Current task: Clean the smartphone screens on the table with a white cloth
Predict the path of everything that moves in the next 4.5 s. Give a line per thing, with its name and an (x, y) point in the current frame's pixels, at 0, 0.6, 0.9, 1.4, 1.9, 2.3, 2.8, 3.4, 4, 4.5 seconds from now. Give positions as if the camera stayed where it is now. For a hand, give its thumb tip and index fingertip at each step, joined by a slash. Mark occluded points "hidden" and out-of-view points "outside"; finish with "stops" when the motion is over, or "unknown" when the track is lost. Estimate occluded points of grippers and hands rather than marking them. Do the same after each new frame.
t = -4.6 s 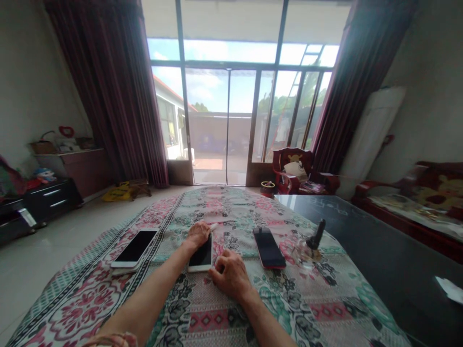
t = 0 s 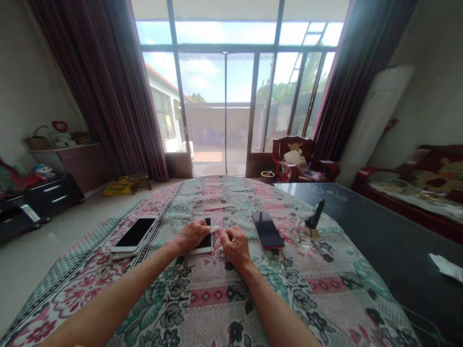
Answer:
small white cloth: (213, 228) (212, 224) (206, 247) (206, 218) (208, 226) (210, 249) (209, 215) (212, 239) (210, 235) (196, 253)
left hand: (210, 232)/(210, 236) (209, 226)/(210, 231) (200, 253)/(204, 255) (203, 220)/(203, 225) (204, 231)/(209, 232) (198, 252)/(207, 253) (202, 216)/(207, 219) (199, 244)/(209, 242) (198, 239)/(208, 239) (183, 260)/(195, 257)
right hand: (223, 232)/(222, 241) (224, 232)/(222, 241) (224, 232)/(222, 240) (224, 232)/(222, 241) (223, 232)/(222, 242) (224, 232)/(222, 241) (231, 237)/(230, 229) (231, 237)/(232, 231) (231, 237)/(232, 232) (214, 269)/(213, 241)

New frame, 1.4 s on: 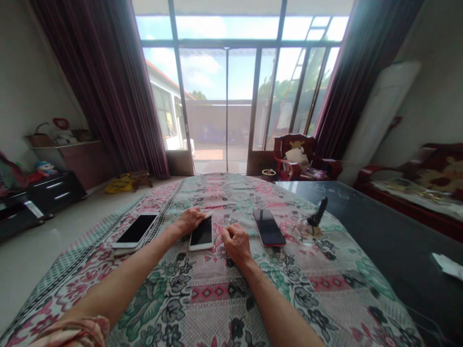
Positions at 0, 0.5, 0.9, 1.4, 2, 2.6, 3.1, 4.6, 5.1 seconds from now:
small white cloth: (207, 215) (209, 223) (211, 246) (210, 212) (213, 236) (211, 232) (197, 249) (215, 216) (223, 244)
left hand: (204, 217)/(204, 222) (206, 227)/(210, 229) (200, 248)/(208, 249) (203, 213)/(209, 216) (201, 241)/(210, 239) (199, 235)/(209, 236) (185, 256)/(196, 253) (212, 218)/(215, 222) (212, 241)/(212, 247)
right hand: (225, 229)/(223, 238) (225, 229)/(223, 238) (226, 229)/(223, 238) (233, 234)/(232, 226) (233, 234)/(234, 228) (232, 234)/(233, 229) (215, 266)/(215, 238) (222, 250)/(222, 234) (224, 252)/(226, 229)

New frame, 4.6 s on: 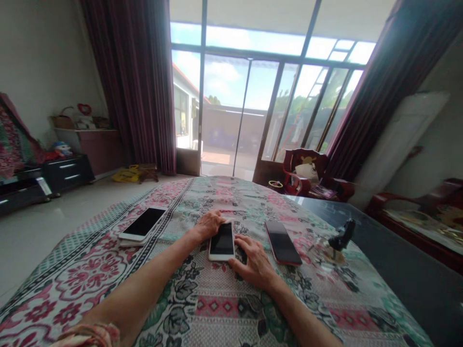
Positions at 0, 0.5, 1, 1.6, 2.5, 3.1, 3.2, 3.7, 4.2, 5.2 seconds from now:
small white cloth: (224, 221) (233, 253) (227, 221) (223, 254) (221, 234) (223, 229) (222, 225) (230, 238) (234, 221) (220, 217)
left hand: (221, 223)/(224, 227) (222, 248)/(222, 255) (223, 223)/(227, 227) (217, 252)/(210, 261) (214, 236)/(216, 242) (215, 232)/(220, 234) (214, 228)/(220, 229) (221, 244)/(226, 246) (227, 221)/(229, 227) (213, 223)/(213, 226)
right hand: (231, 259)/(232, 241) (232, 261)/(236, 236) (231, 261)/(239, 232) (230, 262)/(240, 232) (232, 263)/(236, 233) (232, 263)/(235, 233) (231, 262)/(235, 233) (232, 263)/(236, 234) (231, 261)/(240, 231) (231, 260)/(235, 236)

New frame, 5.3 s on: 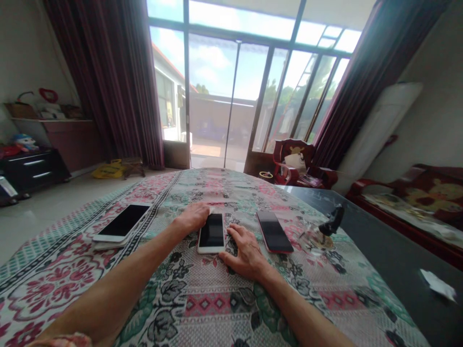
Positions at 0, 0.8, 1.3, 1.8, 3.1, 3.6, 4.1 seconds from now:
small white cloth: (211, 210) (218, 212) (223, 214) hidden (219, 212) (212, 209) hidden
right hand: (222, 254)/(225, 228) (222, 254)/(225, 230) (221, 254)/(224, 231) (221, 254)/(225, 231) (223, 252)/(225, 235) (223, 252)/(224, 240) (223, 251)/(225, 241)

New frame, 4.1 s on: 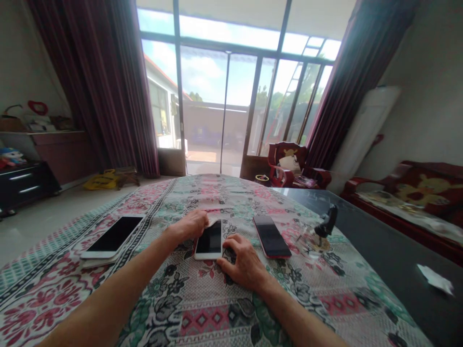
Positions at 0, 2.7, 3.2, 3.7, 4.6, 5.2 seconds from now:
small white cloth: hidden hidden (218, 217) (220, 229) (227, 236) (225, 225)

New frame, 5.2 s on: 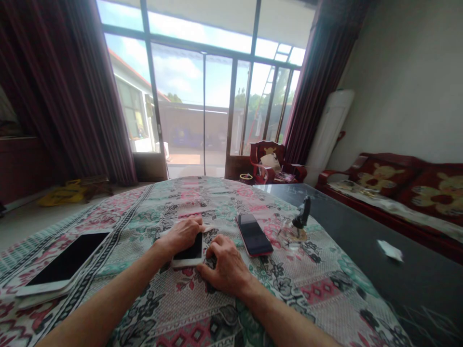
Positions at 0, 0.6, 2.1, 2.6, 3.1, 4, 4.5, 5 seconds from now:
small white cloth: (207, 228) (204, 243) (204, 239) (197, 237) (192, 242) (190, 250) (187, 227) (186, 240)
left hand: (198, 230)/(205, 236) (192, 267)/(204, 252) (194, 245)/(202, 246) (190, 239)/(196, 243) (186, 246)/(187, 255) (181, 253)/(180, 262) (178, 234)/(188, 234) (175, 246)/(178, 252)
right hand: (200, 267)/(207, 259) (201, 265)/(207, 259) (203, 263)/(211, 230) (201, 263)/(216, 235) (201, 264)/(213, 238) stops

